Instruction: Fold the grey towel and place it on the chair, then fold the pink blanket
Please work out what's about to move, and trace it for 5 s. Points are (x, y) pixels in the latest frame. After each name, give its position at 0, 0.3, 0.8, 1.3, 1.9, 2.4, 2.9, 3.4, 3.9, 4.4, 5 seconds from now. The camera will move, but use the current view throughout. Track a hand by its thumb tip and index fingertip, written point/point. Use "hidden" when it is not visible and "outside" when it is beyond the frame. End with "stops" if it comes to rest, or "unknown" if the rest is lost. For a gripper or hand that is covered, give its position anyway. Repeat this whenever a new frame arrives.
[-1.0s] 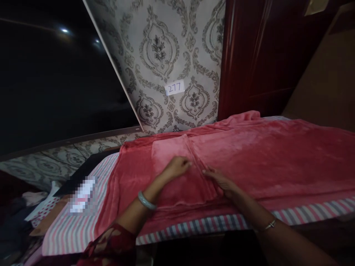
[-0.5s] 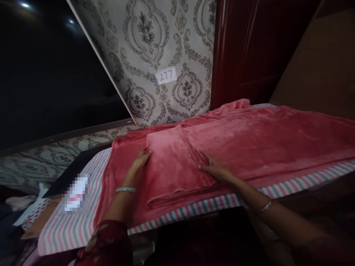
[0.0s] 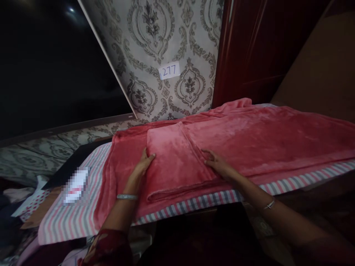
pink fleece blanket: (215, 148) (213, 146) (214, 146) (215, 139) (218, 139) (221, 141) (223, 141) (222, 140) (213, 142) (201, 138) (200, 135)
right hand: (202, 162)/(199, 152) (200, 160)/(203, 162) (204, 159)/(204, 158) (198, 146)/(195, 143) (184, 130)/(180, 123) (185, 132)/(183, 125) (189, 132)/(184, 124) (189, 132)/(187, 123) (182, 150)/(182, 141) (161, 135)/(154, 130) (165, 137)/(164, 136)

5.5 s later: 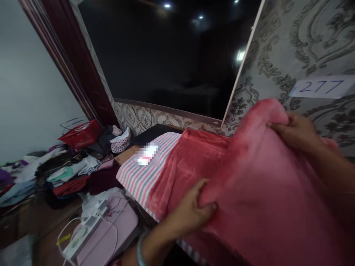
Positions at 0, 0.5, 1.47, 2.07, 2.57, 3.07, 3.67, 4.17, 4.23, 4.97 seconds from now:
pink fleece blanket: (283, 203) (229, 196) (271, 223) (268, 222) (263, 218) (262, 214) (274, 205) (274, 205) (274, 205) (265, 198)
left hand: (216, 204)/(212, 181) (158, 181)/(157, 175) (221, 232)/(215, 217) (216, 225)/(218, 224) (235, 235)/(229, 200) (231, 235)/(233, 207) (227, 225)/(225, 194) (202, 157)/(203, 152) (200, 154)/(199, 147) unknown
right hand: (268, 123)/(270, 124) (198, 140)/(198, 137) (229, 149)/(231, 146) (230, 152)/(229, 145) (229, 155)/(229, 145) (234, 155)/(232, 145) unknown

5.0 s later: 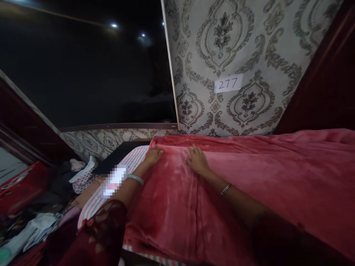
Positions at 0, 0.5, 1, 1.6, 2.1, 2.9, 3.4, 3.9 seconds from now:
pink fleece blanket: (225, 181) (221, 193) (225, 200) (226, 203) (230, 200) (233, 195) stops
right hand: (185, 159)/(187, 148) (191, 153)/(193, 143) (195, 152)/(197, 146) (195, 154)/(196, 143) (198, 153)/(200, 143) (180, 198)/(180, 176) (192, 236)/(184, 203) (183, 186)/(184, 169)

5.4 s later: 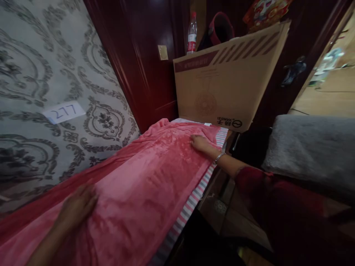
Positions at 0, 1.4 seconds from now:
pink fleece blanket: (133, 191) (142, 182)
right hand: (189, 142)/(190, 140) (183, 132)/(183, 133)

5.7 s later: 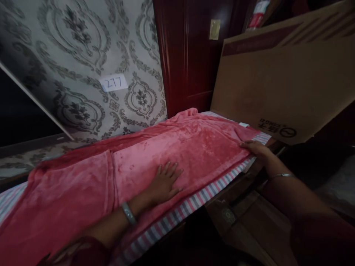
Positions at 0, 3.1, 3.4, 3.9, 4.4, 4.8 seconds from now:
pink fleece blanket: hidden (128, 196) (126, 189) (127, 187) (142, 177) (149, 178)
left hand: (182, 190)/(183, 172) (140, 172)/(130, 156) (138, 152)/(126, 146) (137, 146)/(133, 136) (169, 133)/(166, 134) (163, 132)/(163, 133)

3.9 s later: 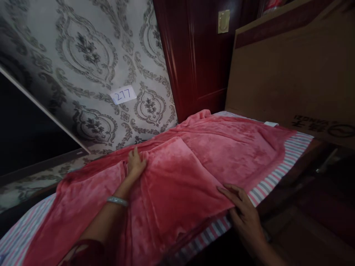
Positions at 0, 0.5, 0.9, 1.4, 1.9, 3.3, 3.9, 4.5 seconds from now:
pink fleece blanket: (139, 203) (154, 191) (162, 191) (146, 201) (142, 210) stops
left hand: (148, 155)/(143, 146) (179, 139)/(177, 140) (174, 139)/(174, 139) (161, 143)/(161, 145) (150, 154)/(149, 157) (162, 165)/(156, 154) (131, 201)/(131, 184) outside/(117, 239)
right hand: (229, 203)/(217, 188) (228, 207)/(221, 185) (231, 209)/(219, 193) (234, 210)/(222, 197) (180, 245)/(158, 228) (176, 174)/(173, 161) (175, 178)/(173, 165) outside/(120, 253)

